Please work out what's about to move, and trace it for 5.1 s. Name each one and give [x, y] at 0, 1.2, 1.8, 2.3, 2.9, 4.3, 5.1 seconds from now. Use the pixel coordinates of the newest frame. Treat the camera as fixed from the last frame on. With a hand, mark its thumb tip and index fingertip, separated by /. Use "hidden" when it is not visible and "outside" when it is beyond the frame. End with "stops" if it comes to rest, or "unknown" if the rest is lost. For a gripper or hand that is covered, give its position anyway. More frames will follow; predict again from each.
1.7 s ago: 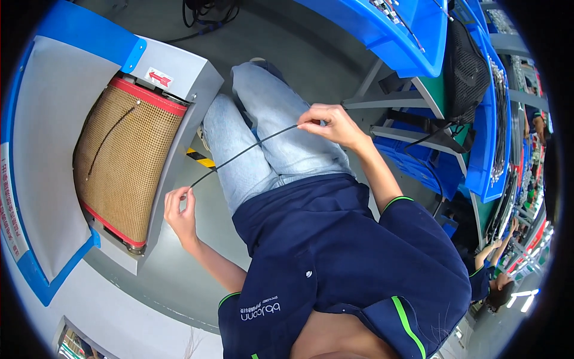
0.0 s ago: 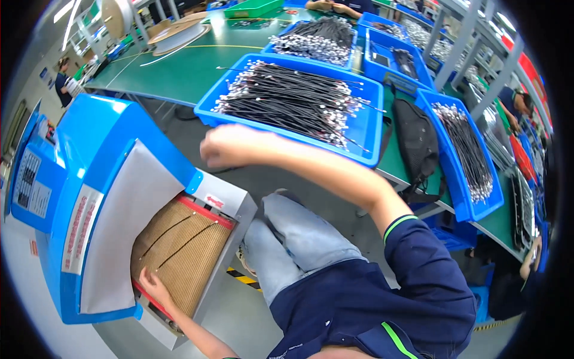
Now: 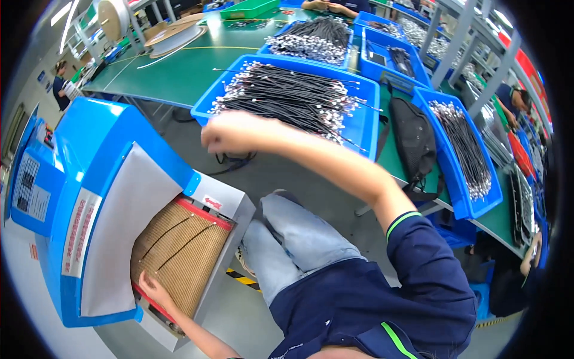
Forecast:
bundle of black cables: hidden [323, 31] [395, 55] [425, 69] [386, 101] [274, 242] [273, 244]
left hand: [153, 274]/[146, 269] [265, 273]/[267, 269] [356, 123]/[357, 115] [394, 97]/[390, 101] [381, 151]/[374, 134] [243, 258]/[242, 251] [238, 256]/[236, 256]
right hand: [218, 151]/[212, 144] [321, 46]/[325, 42] [380, 44]/[381, 48] [414, 76]/[410, 75] [383, 119]/[375, 100] [274, 239]/[274, 236] [272, 240]/[272, 238]

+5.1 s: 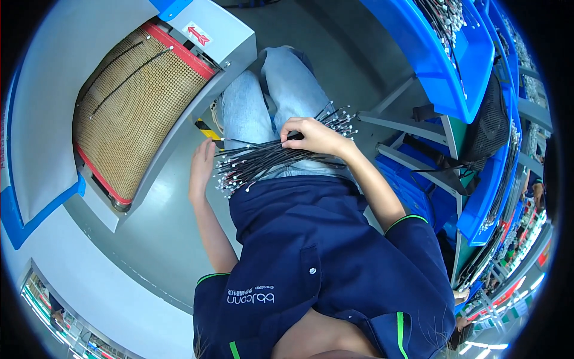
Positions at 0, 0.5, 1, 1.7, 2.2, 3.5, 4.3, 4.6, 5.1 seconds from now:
black cable with metal end connectors: hidden [260, 142] [262, 141] [263, 145] [266, 143] [258, 120] [252, 131] [216, 125] [122, 106]
left hand: [212, 143]/[210, 138] [241, 150]/[243, 148] [257, 149]/[250, 141] [258, 150]/[253, 143] [256, 153]/[255, 146] [193, 157]/[191, 154] [183, 166]/[180, 162] [142, 167]/[139, 163] [78, 151]/[77, 150]
right hand: [286, 145]/[286, 139] [277, 141]/[273, 134] [273, 145]/[270, 138] [272, 150]/[269, 142] [276, 147]/[274, 139] [334, 111]/[333, 104] [327, 120]/[329, 118] [279, 113]/[282, 108] [142, 91]/[139, 83]

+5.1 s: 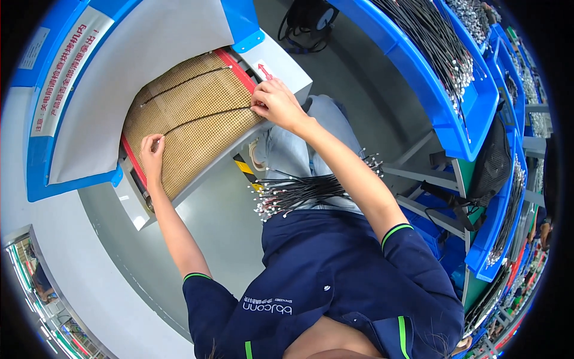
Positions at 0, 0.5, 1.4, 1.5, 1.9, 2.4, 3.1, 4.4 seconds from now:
black cable with metal end connectors: hidden hidden [306, 183] [307, 183] [307, 185] [309, 184] [310, 171] [299, 174]
left hand: [163, 137]/[160, 136] [211, 155]/[205, 148] [320, 179]/[319, 175] [319, 178]/[317, 174] [324, 180]/[322, 176] [324, 177]/[326, 173] [305, 176]/[306, 172] [266, 182]/[267, 180]
right hand: [255, 108]/[256, 102] [324, 161]/[322, 155] [335, 177]/[333, 173] [338, 175]/[336, 171] [336, 178]/[335, 173] [337, 177]/[336, 172] [357, 162]/[355, 156] [372, 162]/[372, 159]

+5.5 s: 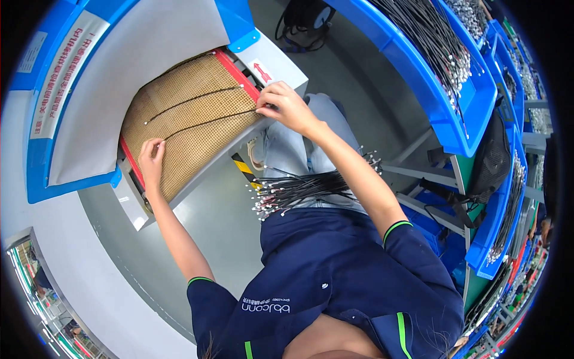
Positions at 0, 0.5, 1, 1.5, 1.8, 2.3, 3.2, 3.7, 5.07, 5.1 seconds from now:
black cable with metal end connectors: [208, 122] [216, 112] stops
black cable with metal end connectors: hidden hidden hidden [307, 185] [306, 184] [308, 184] [308, 184] [312, 169] [302, 173] [301, 172]
left hand: [164, 142]/[161, 140] [186, 151]/[184, 146] [281, 182]/[284, 171] [301, 186]/[301, 183] [316, 182]/[314, 178] [318, 182]/[318, 176] [314, 179]/[316, 176] [284, 180]/[285, 177] [266, 183]/[267, 179] [265, 182]/[265, 178]
right hand: [262, 112]/[263, 105] [299, 142]/[296, 134] [335, 181]/[335, 176] [340, 177]/[337, 171] [329, 180]/[325, 175] [328, 180]/[327, 175] [332, 179]/[331, 174] [366, 162]/[367, 158] stops

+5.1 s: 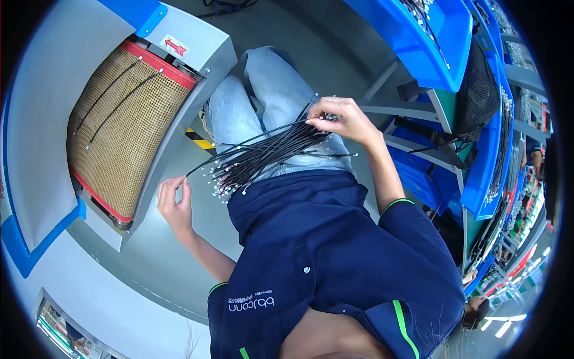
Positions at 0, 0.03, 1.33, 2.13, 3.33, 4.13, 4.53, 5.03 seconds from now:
black cable with metal end connectors: [243, 144] [242, 143] [116, 106] stops
black cable with metal end connectors: hidden hidden hidden hidden [251, 152] [252, 149] [253, 143] [247, 132]
left hand: [184, 181]/[181, 177] [181, 181]/[178, 178] [105, 168]/[103, 160] [220, 178]/[221, 172] [236, 160]/[234, 155] [231, 161]/[230, 156] [222, 162]/[219, 158] [188, 173]/[185, 170]
right hand: [310, 121]/[312, 118] [309, 120]/[311, 117] [246, 155]/[244, 145] [273, 153]/[271, 147] [248, 158]/[247, 151] [251, 156]/[249, 149] [267, 138]/[262, 132] [308, 109]/[304, 102]

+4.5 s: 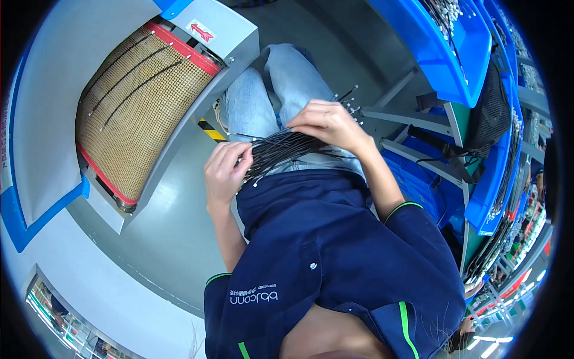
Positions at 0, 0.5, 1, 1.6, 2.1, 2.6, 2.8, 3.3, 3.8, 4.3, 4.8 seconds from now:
black cable with metal end connectors: [270, 136] [265, 125] [259, 129] [218, 117] [146, 97] [148, 92] stops
black cable with metal end connectors: hidden hidden hidden hidden hidden hidden hidden hidden [269, 155] [274, 146] [276, 143]
left hand: [247, 149]/[246, 144] [208, 157]/[206, 154] unknown
right hand: [297, 130]/[293, 123] [339, 106]/[335, 99] [335, 112]/[336, 108] [276, 100]/[278, 96] [159, 76]/[156, 68] [278, 153]/[279, 140] [285, 152]/[288, 142] [295, 149]/[295, 142] [280, 156]/[276, 151] [283, 148]/[280, 141] [288, 147]/[288, 139]

